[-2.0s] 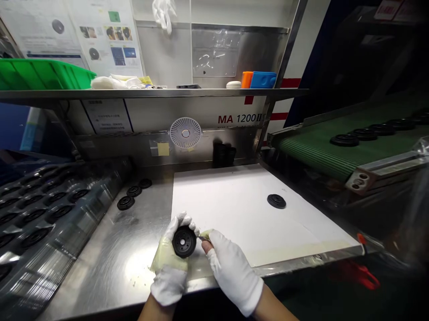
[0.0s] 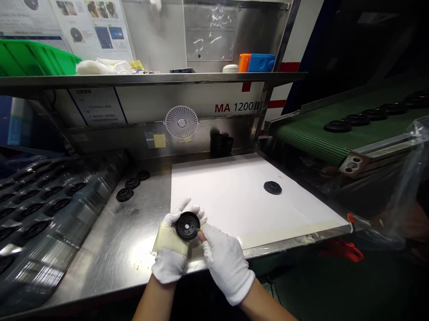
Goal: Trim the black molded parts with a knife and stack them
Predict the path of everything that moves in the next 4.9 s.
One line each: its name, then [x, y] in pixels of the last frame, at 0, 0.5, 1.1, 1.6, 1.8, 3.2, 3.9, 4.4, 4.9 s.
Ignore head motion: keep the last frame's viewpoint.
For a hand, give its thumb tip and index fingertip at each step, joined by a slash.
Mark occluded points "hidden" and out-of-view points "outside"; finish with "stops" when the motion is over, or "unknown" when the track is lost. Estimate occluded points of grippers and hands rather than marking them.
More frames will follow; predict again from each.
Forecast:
black molded disc: [188, 226] [188, 228] [189, 229] [189, 229] [188, 227] [184, 222] [182, 226] [197, 239] [196, 237]
slim trimming knife: [200, 232] [201, 235] [203, 235] [200, 237] [195, 240] [210, 270] [217, 256] [223, 244] [216, 242]
left hand: [184, 211]/[189, 200] [186, 214]/[190, 202] [186, 210]/[187, 207] [186, 210]/[187, 206] [184, 213]/[183, 201] [183, 209]/[179, 202] [189, 214]/[184, 211] [202, 230]/[192, 223] [200, 228]/[193, 224]
right hand: [203, 234]/[201, 238] [203, 238]/[199, 238] [204, 241]/[200, 243] [205, 241]/[201, 244] [200, 244]/[197, 250] [214, 276]/[203, 260] unknown

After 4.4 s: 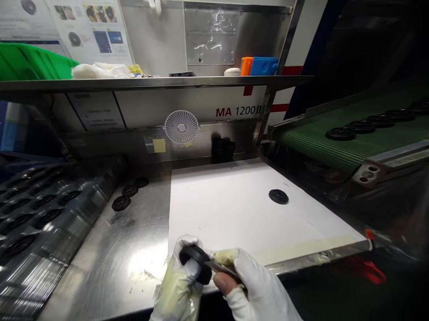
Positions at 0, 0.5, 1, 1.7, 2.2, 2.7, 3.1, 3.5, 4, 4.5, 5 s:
black molded disc: [196, 263] [195, 261] [194, 264] [191, 263] [198, 256] [195, 267] [195, 269] [197, 270] stops
slim trimming knife: [227, 271] [218, 269] [220, 265] [213, 285] [253, 272] [263, 284] [250, 271] [249, 270] [243, 268] stops
left hand: [202, 253]/[191, 242] [200, 251]/[191, 244] [200, 255]/[189, 245] [194, 250]/[190, 243] [179, 243]/[190, 226] [178, 239]/[193, 242] [173, 242]/[191, 244] [188, 258]/[191, 244] [197, 265]/[193, 242] [181, 253]/[191, 241] [181, 254]/[190, 245]
right hand: [217, 268]/[216, 268] [220, 271]/[215, 269] [222, 269]/[221, 272] [217, 283]/[212, 276] [240, 244]/[229, 228] [226, 276]/[220, 271] [199, 268]/[206, 271] [198, 263]/[206, 280] [196, 267]/[209, 283] [197, 266]/[208, 275] [197, 267]/[206, 273]

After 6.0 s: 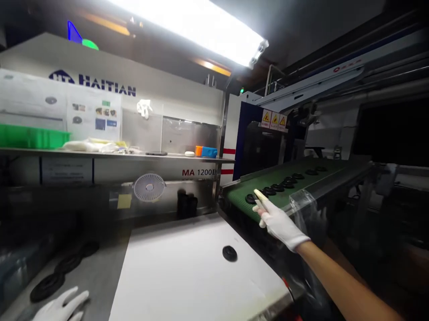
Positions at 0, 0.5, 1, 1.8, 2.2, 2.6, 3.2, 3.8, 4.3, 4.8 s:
black molded disc: [251, 198] [247, 195] outside [144, 272] [133, 278] [123, 285] [113, 282] [122, 279] [120, 287] [122, 287]
slim trimming knife: [258, 200] [242, 189] [136, 298] [158, 270] [146, 280] [128, 301] [124, 292] [132, 288] [134, 291] [134, 294]
right hand: [258, 209]/[256, 195] [245, 196]/[245, 197] [137, 314]/[138, 318] [160, 272]/[157, 281] [148, 280]/[146, 294] [132, 299]/[127, 312] [124, 296]/[122, 310] [134, 291]/[131, 303] [135, 295]/[132, 307] [136, 297]/[133, 308]

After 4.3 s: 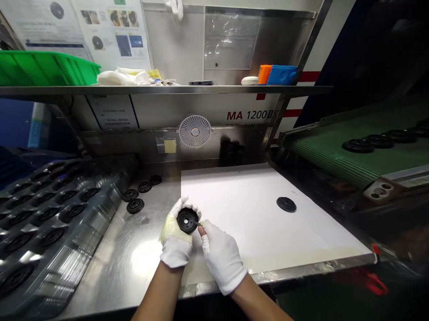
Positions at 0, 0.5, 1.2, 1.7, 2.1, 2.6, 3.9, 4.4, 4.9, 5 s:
black molded disc: [188, 220] [189, 220] [190, 220] [191, 222] [191, 223] [193, 222] [195, 234] [184, 233] [152, 226] [147, 224]
black molded disc: [357, 146] [357, 146] [357, 146] [357, 146] [357, 146] [357, 146] [357, 146] [336, 145] [318, 145] [292, 158]
slim trimming knife: [200, 225] [200, 227] [198, 232] [202, 230] [204, 228] [206, 229] [267, 250] [301, 182] [325, 133] [302, 145]
left hand: [185, 201]/[186, 199] [185, 204]/[188, 200] [189, 200]/[190, 200] [189, 204]/[191, 202] [190, 208]/[193, 199] [192, 208]/[196, 198] [187, 212]/[195, 207] [175, 211]/[183, 205] [159, 218]/[161, 211] [151, 217]/[157, 208]
right hand: [202, 229]/[200, 235] [203, 230]/[201, 236] [202, 233]/[200, 240] [205, 233]/[203, 238] [207, 233]/[204, 235] [210, 232]/[207, 238] [259, 229]/[251, 225] unknown

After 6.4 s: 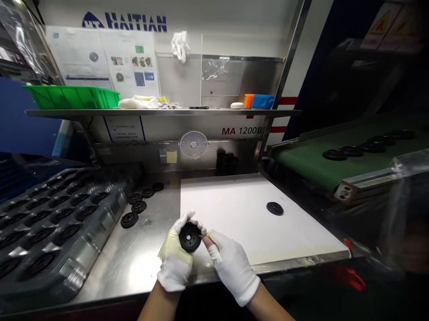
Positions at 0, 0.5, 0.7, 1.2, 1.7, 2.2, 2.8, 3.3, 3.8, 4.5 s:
black molded disc: [190, 237] outside [175, 305] [191, 214] [189, 215] [194, 212] [195, 211] [196, 212] [200, 214] [201, 217]
slim trimming knife: [202, 236] [202, 297] [196, 275] [196, 225] [196, 225] [200, 224] [201, 222] [202, 224] [205, 225] [207, 228]
left hand: [189, 215]/[192, 213] [179, 262]/[182, 248] [174, 247]/[176, 235] [186, 205]/[187, 196] [186, 205]/[186, 197] [190, 202]/[190, 196] [192, 203]/[194, 195] [192, 204]/[194, 196] [195, 207]/[197, 198] [197, 208]/[198, 201]
right hand: [206, 237]/[207, 248] [206, 304]/[206, 313] [200, 281]/[198, 286] [200, 225]/[198, 232] [199, 226]/[198, 233] [203, 225]/[201, 231] [205, 224]/[203, 229] [205, 226]/[203, 231] [208, 226]/[207, 231] [210, 230]/[208, 235]

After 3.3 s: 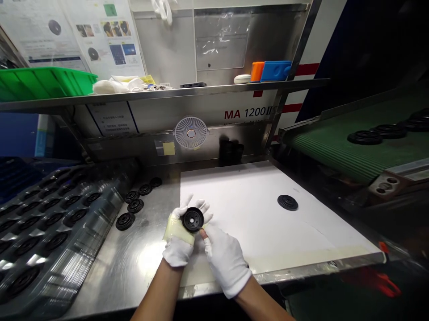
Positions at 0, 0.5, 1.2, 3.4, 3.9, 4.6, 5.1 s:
black molded disc: [192, 219] [197, 222] [198, 224] hidden [118, 233] stops
black molded disc: [365, 137] [365, 137] [365, 137] [368, 131] [193, 233] [196, 220] [195, 221]
slim trimming knife: [202, 229] [206, 229] [208, 233] [390, 120] [198, 225] [218, 224] [205, 226]
right hand: [205, 232]/[204, 236] [210, 232]/[208, 237] [212, 236]/[209, 241] [389, 125]/[384, 122] [200, 225]/[191, 225] [224, 227]/[219, 230] [207, 230]/[207, 237]

